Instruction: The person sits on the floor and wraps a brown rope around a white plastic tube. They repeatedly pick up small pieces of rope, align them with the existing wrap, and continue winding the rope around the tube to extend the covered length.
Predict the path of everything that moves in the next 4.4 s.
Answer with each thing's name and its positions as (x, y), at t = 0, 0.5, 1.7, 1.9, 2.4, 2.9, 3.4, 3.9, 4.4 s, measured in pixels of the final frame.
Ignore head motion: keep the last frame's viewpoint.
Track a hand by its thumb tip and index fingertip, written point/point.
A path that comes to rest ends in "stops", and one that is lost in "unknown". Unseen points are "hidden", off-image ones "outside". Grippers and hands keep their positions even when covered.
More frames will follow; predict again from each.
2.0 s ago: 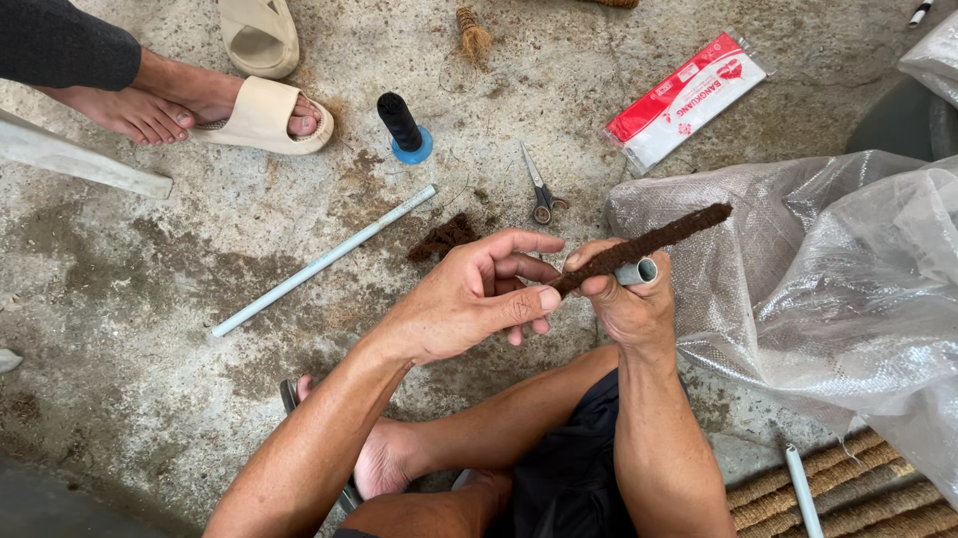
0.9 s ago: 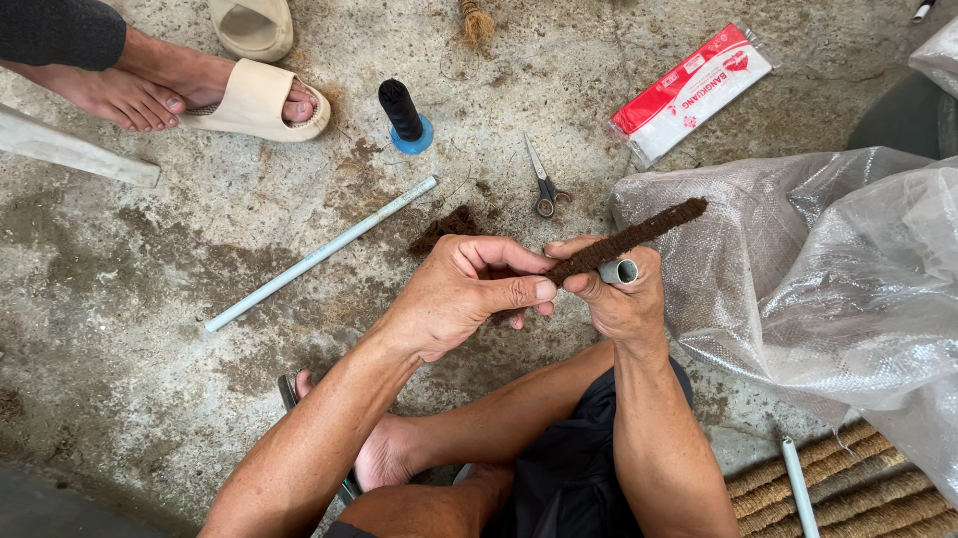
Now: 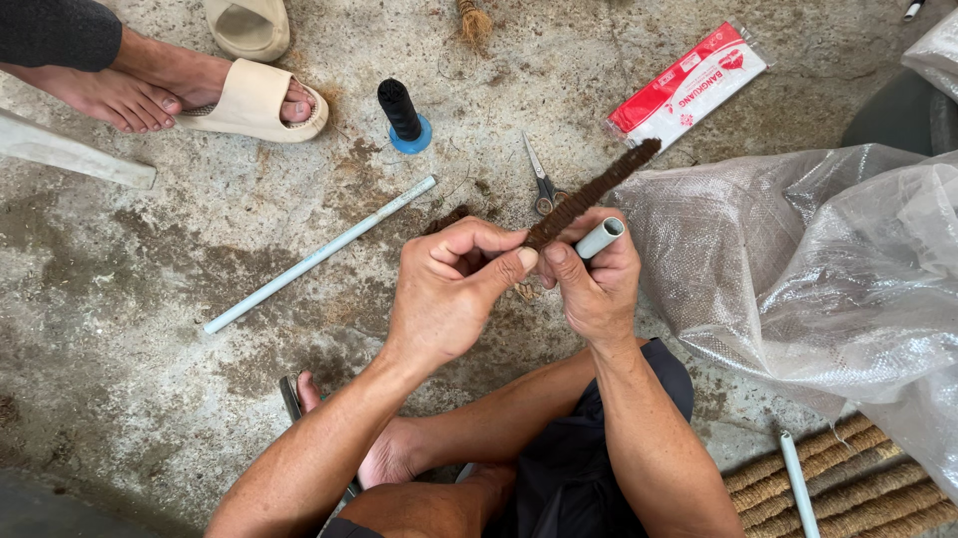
wooden stick wrapped in dark brown fiber: (539, 236) (503, 225) (496, 297) (491, 315) (519, 272) (519, 289) (501, 335) (482, 347) (499, 289)
short gray plastic tube: (599, 239) (543, 289) (556, 273) (579, 267) (587, 312) (578, 382) (578, 439) (573, 332) (561, 285)
left hand: (528, 259)/(526, 246) (498, 239)/(496, 232) (482, 308)/(490, 305) (489, 332)/(503, 323) (511, 285)/(510, 278) (509, 306)/(511, 280) (505, 351)/(521, 335) (488, 362)/(510, 345) (488, 307)/(505, 294)
right hand: (557, 251)/(569, 229) (513, 274)/(536, 274) (520, 279)/(550, 274) (534, 296)/(565, 278) (547, 298)/(552, 316) (533, 345)/(565, 375) (556, 379)/(589, 421) (533, 332)/(568, 326) (532, 289)/(541, 298)

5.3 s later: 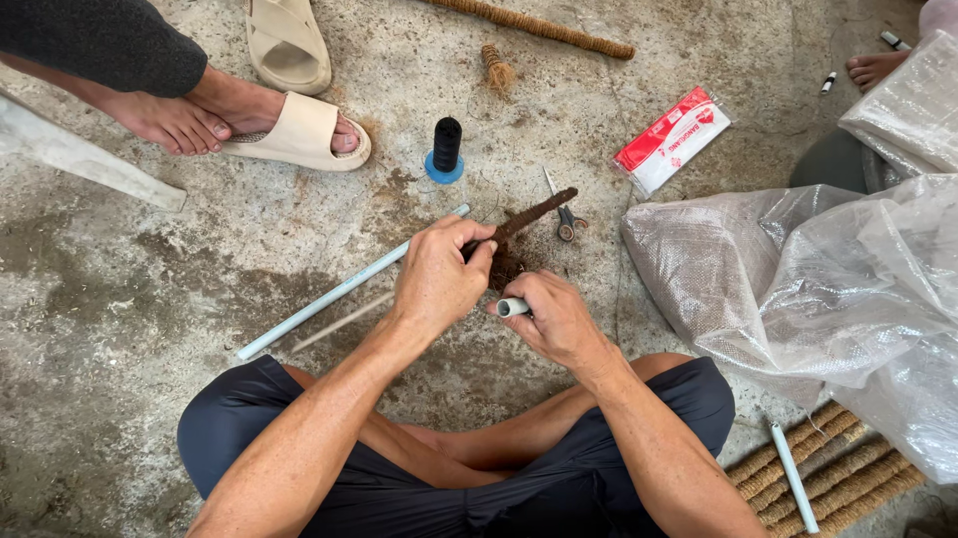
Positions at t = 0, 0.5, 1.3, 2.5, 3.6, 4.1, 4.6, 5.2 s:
wooden stick wrapped in dark brown fiber: (482, 245) (489, 266) (499, 314) (518, 261) (533, 276) stops
short gray plastic tube: (513, 306) (527, 334) (585, 275) (586, 266) stops
left hand: (487, 248)/(491, 237) (490, 273)/(504, 262) (511, 326)/(529, 322) (521, 265)/(517, 255) (517, 267)/(534, 281) (508, 268)/(533, 276) (513, 271)/(527, 276) (523, 298)/(524, 270)
right hand: (491, 317)/(513, 299) (520, 319)/(529, 315) (544, 298)/(577, 293) (546, 261)/(564, 276) (557, 269)/(540, 262) (556, 276)/(540, 270) (556, 272)/(539, 267) (550, 268)/(534, 263)

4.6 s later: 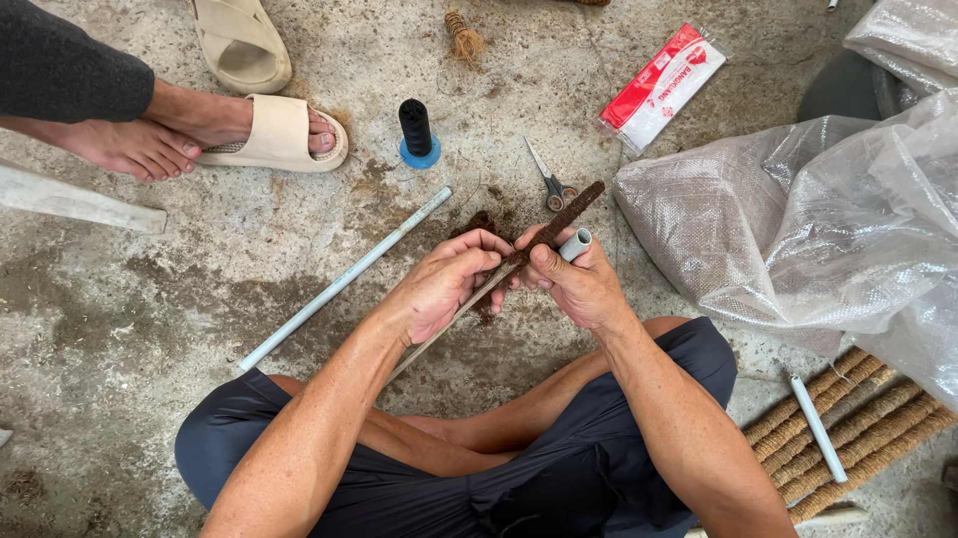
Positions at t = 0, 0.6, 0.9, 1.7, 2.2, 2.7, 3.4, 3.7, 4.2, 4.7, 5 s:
wooden stick wrapped in dark brown fiber: (516, 260) (514, 256) (518, 249) (521, 242) (565, 222) (567, 228) (560, 229) (560, 228) (538, 242) (517, 245) (517, 247)
short gray plastic tube: (575, 245) (572, 243) (575, 239) (575, 238) (613, 224) (601, 236) (592, 237) (597, 233) (573, 242) (544, 250) (541, 248)
small tuft of dark brown fiber: hidden hidden hidden hidden hidden (453, 248) (450, 240) (458, 216) (479, 207) (467, 202) (452, 194)
left hand: (495, 255)/(511, 258) (509, 281)/(507, 252) (517, 268)/(506, 252) (521, 276)/(514, 242) (468, 273)/(478, 261) (480, 314)/(480, 322) (447, 246)/(449, 243) (451, 229)/(454, 218) (470, 218)/(476, 206) (461, 212)/(480, 213) (447, 200)/(471, 194)
right hand: (540, 251)/(524, 248) (534, 248)/(518, 244) (540, 244)/(523, 237) (539, 236)/(526, 231) (572, 212)/(569, 210) (561, 229)/(565, 222) (554, 232)/(555, 226) (557, 230)/(554, 222) (534, 246)/(528, 238) (509, 252)/(511, 255) (508, 251)/(531, 267)

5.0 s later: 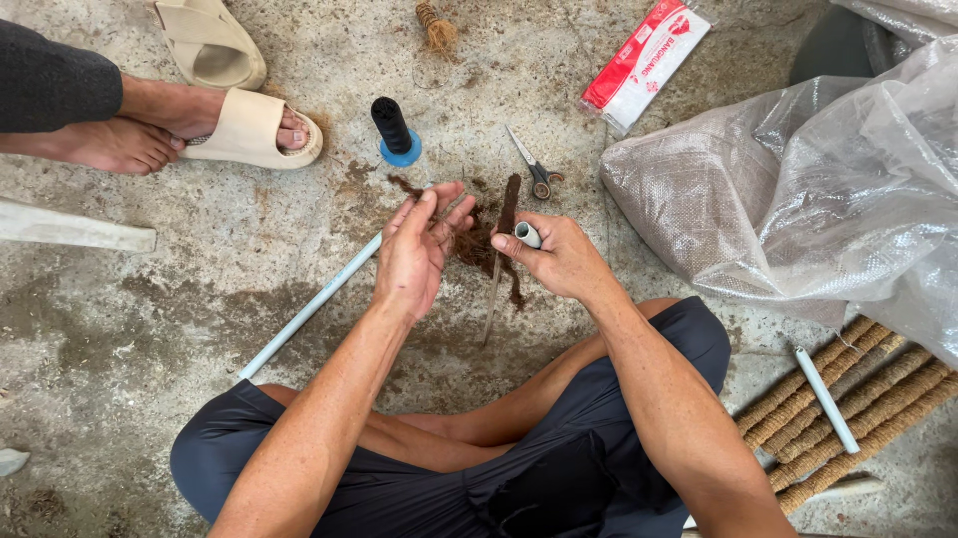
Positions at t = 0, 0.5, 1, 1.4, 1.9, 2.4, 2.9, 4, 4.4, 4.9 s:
wooden stick wrapped in dark brown fiber: (503, 235) (498, 241) (498, 241) (501, 236) (501, 238) (513, 229) (535, 213) stops
short gray plastic tube: (527, 235) (528, 242) (524, 241) (529, 238) (528, 238) (545, 229) (582, 208) stops
small tuft of dark brown fiber: (410, 188) (437, 203) (435, 196) (441, 207) (442, 205) (465, 221) (484, 212) (504, 232) (484, 233) (483, 229)
left hand: (425, 193)/(451, 186) (445, 212)/(450, 189) (452, 201)/(455, 179) (446, 213)/(453, 192) (461, 212)/(467, 194) (469, 227)/(483, 209) (483, 232)/(500, 247) (508, 247)/(509, 236) (485, 232)/(498, 227) (495, 238)/(491, 220)
right hand: (492, 240)/(519, 254) (489, 248)/(495, 248) (487, 249)/(516, 262) (492, 246)/(507, 252) (492, 246)/(523, 262) (505, 236)/(503, 231) (542, 210)/(531, 208) stops

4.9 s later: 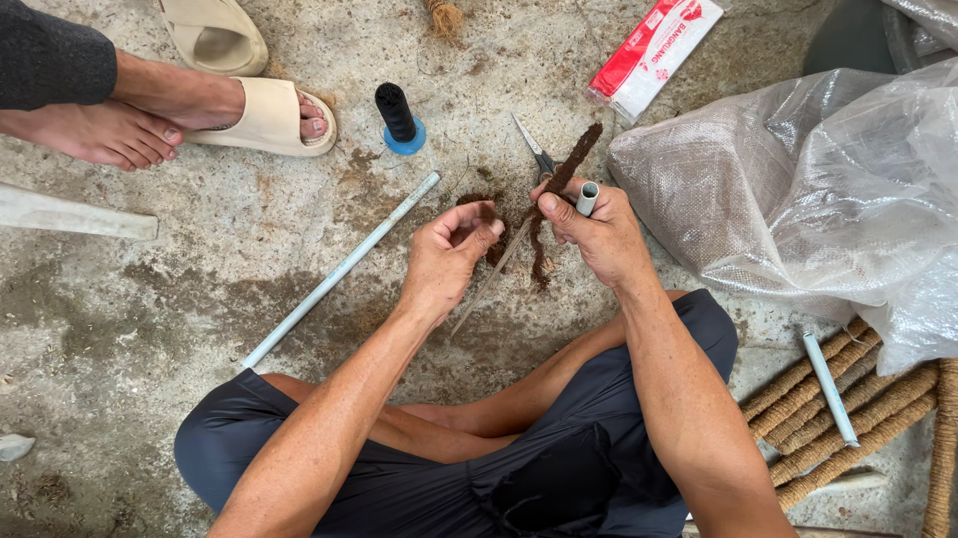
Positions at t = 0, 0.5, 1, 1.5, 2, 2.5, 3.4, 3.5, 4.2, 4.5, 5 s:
wooden stick wrapped in dark brown fiber: (536, 209) (535, 208) (536, 211) (534, 210) (523, 221) (522, 226) (522, 225) (522, 226) (521, 229) (523, 230) (516, 237)
short gray plastic tube: (587, 199) (585, 199) (584, 201) (586, 201) (577, 209) (576, 213) (573, 214) (573, 215) (570, 219) (573, 217) (563, 226)
small tuft of dark brown fiber: (488, 221) (480, 202) (494, 208) (513, 224) (511, 231) (511, 234) hidden hidden hidden hidden hidden
left hand: (497, 230)/(494, 211) (487, 214)/(487, 228) (495, 224)/(492, 200) (512, 236)/(514, 212) (494, 251)/(502, 228) (503, 252)/(508, 227) (509, 248)/(513, 226) (512, 250)/(515, 228) (512, 250)/(514, 228) (514, 249)/(516, 233) (512, 251)/(504, 247)
right hand: (545, 199)/(535, 201) (542, 201)/(535, 205) (544, 201)/(534, 200) (545, 202)/(535, 200) (535, 212)/(527, 207) (534, 216)/(527, 210) (532, 214)/(523, 213) (532, 214)/(523, 213) (531, 220)/(521, 220) (534, 219)/(523, 217) (524, 228)/(513, 227)

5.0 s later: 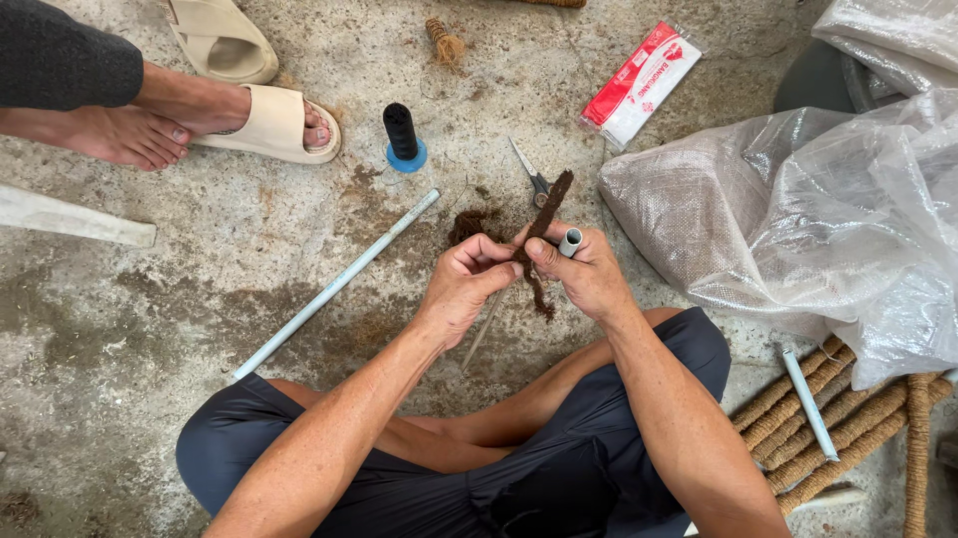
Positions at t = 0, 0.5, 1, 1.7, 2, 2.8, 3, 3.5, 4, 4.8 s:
wooden stick wrapped in dark brown fiber: (522, 254) (525, 253) (523, 258) (524, 272) (524, 284) (528, 272) (525, 270) (520, 260) (526, 253) (516, 249)
short gray plastic tube: (569, 244) (574, 241) (576, 249) (576, 262) (577, 275) (577, 269) (575, 263) (584, 248) stops
left hand: (518, 268)/(510, 263) (518, 266)/(513, 262) (513, 260)/(509, 258) (511, 280)/(510, 276) (512, 291)/(509, 288) (523, 293)/(521, 275) (535, 297)/(514, 275) (533, 276)/(528, 239) (527, 267)/(531, 236) (510, 254)/(525, 251)
right hand: (533, 245)/(520, 244) (538, 243)/(524, 243) (531, 273)/(521, 232) (533, 286)/(521, 253) (532, 301)/(520, 276) (532, 282)/(528, 269) (530, 279)/(527, 264) (538, 258)/(537, 243) (535, 257)/(531, 242) (533, 266)/(524, 219)

